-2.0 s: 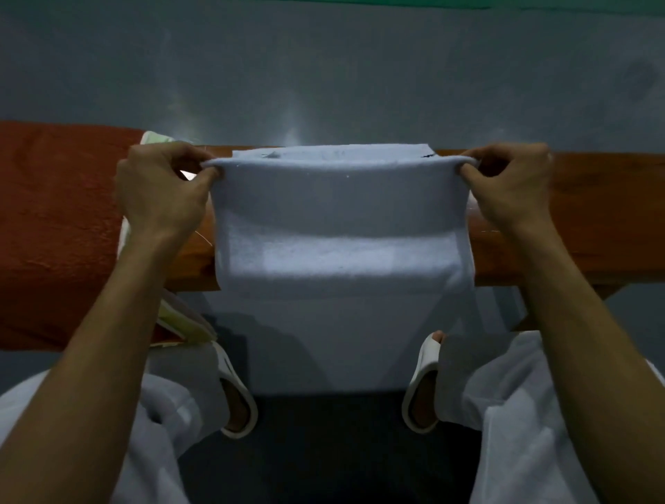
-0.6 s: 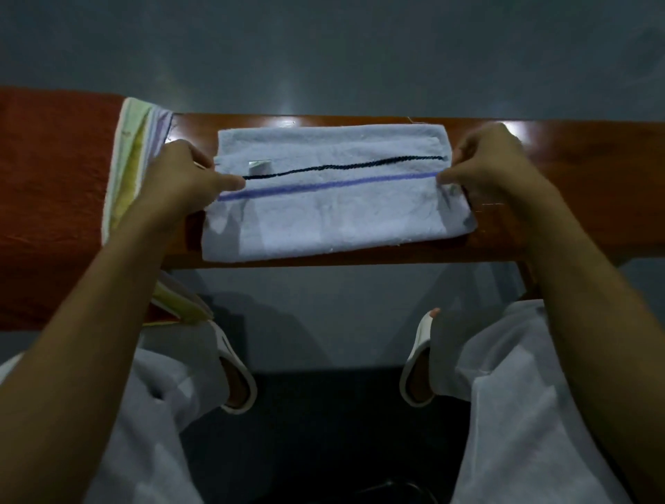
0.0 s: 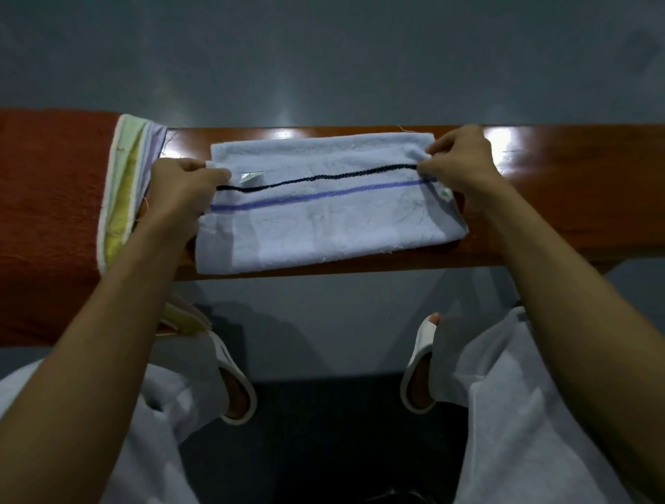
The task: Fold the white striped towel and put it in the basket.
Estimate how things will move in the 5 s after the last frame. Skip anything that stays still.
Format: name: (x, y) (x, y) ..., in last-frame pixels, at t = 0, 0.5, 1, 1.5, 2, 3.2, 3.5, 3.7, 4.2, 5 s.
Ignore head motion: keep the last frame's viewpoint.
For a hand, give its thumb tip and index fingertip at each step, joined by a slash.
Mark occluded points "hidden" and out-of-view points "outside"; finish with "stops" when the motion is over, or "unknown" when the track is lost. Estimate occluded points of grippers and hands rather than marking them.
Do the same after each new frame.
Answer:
white striped towel: (327, 202) (329, 192) (331, 195) (331, 195) (331, 195) (357, 195) (331, 202) (327, 198) (321, 204) (321, 204)
left hand: (232, 167)/(222, 166) (221, 138)/(218, 139) (328, 170)/(311, 131) (272, 183)/(251, 149) (278, 196)/(256, 159) (273, 168)/(289, 184) (292, 171)/(295, 180) (281, 178)/(280, 183) (313, 156)/(299, 135) (295, 189)/(280, 157)
right hand: (416, 170)/(422, 161) (434, 139)/(439, 135) (343, 173)/(351, 137) (400, 173)/(410, 140) (402, 182)/(411, 148) (392, 146)/(414, 93) (317, 169)/(331, 98) (363, 153)/(380, 106) (346, 161)/(355, 117) (342, 179)/(354, 146)

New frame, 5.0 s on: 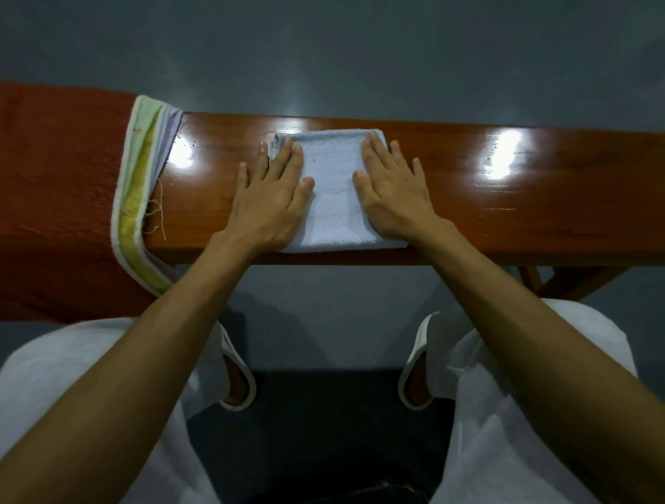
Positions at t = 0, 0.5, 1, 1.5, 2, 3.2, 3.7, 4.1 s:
left hand: (309, 178)/(295, 145) (316, 262)/(307, 195) (282, 215)/(282, 188) (277, 149)/(279, 163) (290, 153)/(271, 135) (288, 186)/(283, 164) (295, 188)/(279, 167) (299, 190)/(293, 168)
right hand: (357, 171)/(370, 138) (358, 261)/(361, 197) (375, 221)/(371, 205) (376, 153)/(382, 175) (381, 132)/(399, 141) (369, 194)/(373, 169) (368, 183)/(369, 163) (363, 188)/(368, 167)

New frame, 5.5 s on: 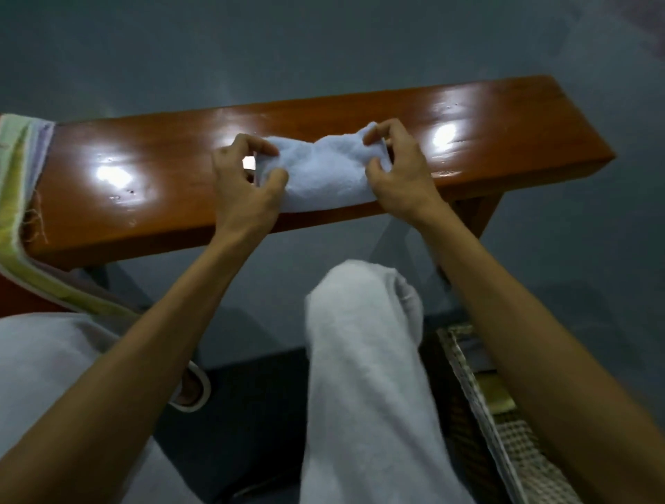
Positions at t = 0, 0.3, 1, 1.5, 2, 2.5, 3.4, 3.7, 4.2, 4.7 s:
white striped towel: (322, 174) (402, 180) (516, 287) (551, 385) (521, 424) (520, 430) stops
left hand: (278, 172)/(276, 155) (355, 171)/(360, 154) (476, 291)/(479, 278) (525, 383)/(523, 376) (507, 429)/(498, 418) (513, 457)/(491, 441) (500, 389)/(504, 370) (494, 361)/(504, 342) (464, 252)/(475, 223) (260, 159)/(268, 123)
right hand: (373, 162)/(367, 143) (449, 180)/(446, 159) (550, 287)/(541, 270) (575, 392)/(560, 382) (529, 429)/(533, 423) (525, 431)/(536, 417) (493, 413)/(524, 404) (514, 376)/(539, 364) (479, 264)/(499, 238) (330, 144)/(334, 112)

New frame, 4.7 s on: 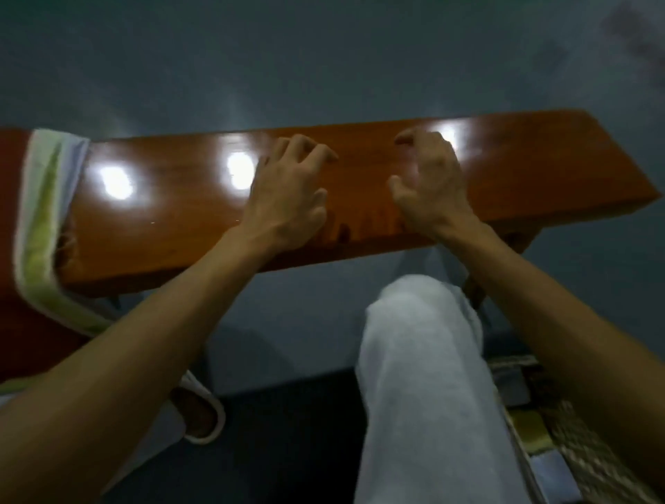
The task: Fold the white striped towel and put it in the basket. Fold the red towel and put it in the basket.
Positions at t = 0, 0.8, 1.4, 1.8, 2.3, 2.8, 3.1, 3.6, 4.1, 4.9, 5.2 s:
red towel with leaf-patterned border: (12, 307) (12, 307) outside outside (189, 224) (269, 191) (281, 193) (276, 205) (290, 218) (263, 201) (258, 192)
left hand: (320, 189)/(330, 153) outside outside outside (211, 87)/(230, 101) (209, 133)/(225, 133) (241, 180)/(244, 178) (217, 199)/(205, 206) (218, 180)/(211, 205) (188, 141)/(191, 135) (137, 134)/(142, 124)
right hand: (394, 178)/(398, 144) (6, 212)/(13, 193) outside/(8, 203) (64, 184)/(96, 180) (226, 127)/(191, 147) (304, 126)/(295, 127) (297, 147)/(285, 149) (336, 150)/(333, 146) (302, 155)/(301, 150) (334, 148)/(330, 137) (359, 120)/(357, 100)

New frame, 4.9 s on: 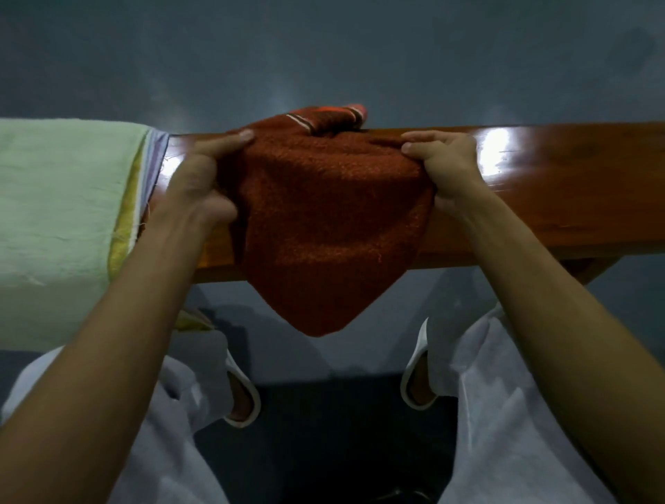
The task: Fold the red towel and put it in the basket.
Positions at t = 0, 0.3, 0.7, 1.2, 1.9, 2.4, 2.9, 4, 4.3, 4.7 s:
red towel with leaf-patterned border: (330, 208) (327, 199) (331, 190) (327, 209) (322, 214) (340, 213) (334, 210) (340, 212) stops
left hand: (263, 143)/(266, 137) (215, 134)/(219, 124) (232, 129)/(238, 118) (253, 190)/(236, 184) (213, 199)/(205, 212) (217, 177)/(193, 175) (293, 196)/(277, 164) (232, 211)/(236, 182) (218, 188)/(220, 176) (213, 163)/(210, 170)
right hand: (402, 154)/(400, 143) (434, 126)/(434, 105) (422, 134)/(420, 91) (418, 170)/(415, 159) (418, 195)/(426, 202) (438, 150)/(450, 149) (386, 174)/(405, 146) (445, 187)/(436, 160) (448, 172)/(450, 153) (457, 146)/(455, 138)

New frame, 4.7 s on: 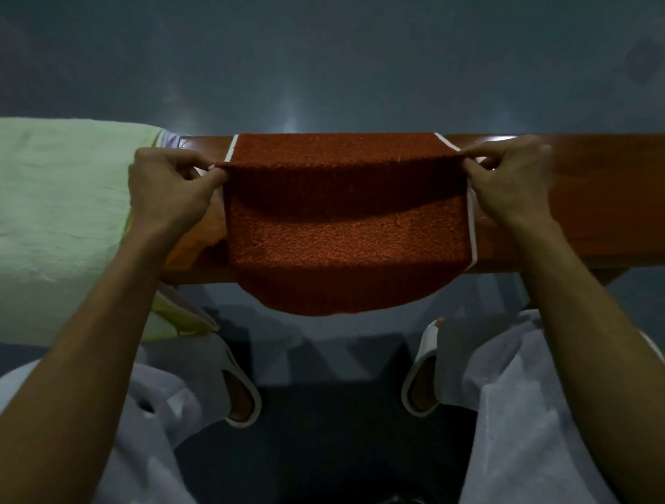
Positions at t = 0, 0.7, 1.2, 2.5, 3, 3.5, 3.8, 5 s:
red towel with leaf-patterned border: (348, 213) (334, 85) (334, 166) (337, 212) (337, 212) (337, 212) (337, 212) (342, 213)
left hand: (223, 167)/(220, 173) (125, 82)/(162, 81) (209, 187)/(210, 188) (341, 192)/(334, 155) (270, 184)/(250, 150) (265, 188)/(241, 156) (240, 193)/(197, 180) (241, 215)/(244, 185)
right hand: (465, 155)/(462, 146) (519, 12)/outside (464, 188)/(456, 192) (340, 207)/(339, 166) (396, 183)/(410, 150) (400, 187)/(415, 154) (427, 177)/(446, 172) (449, 199)/(436, 168)

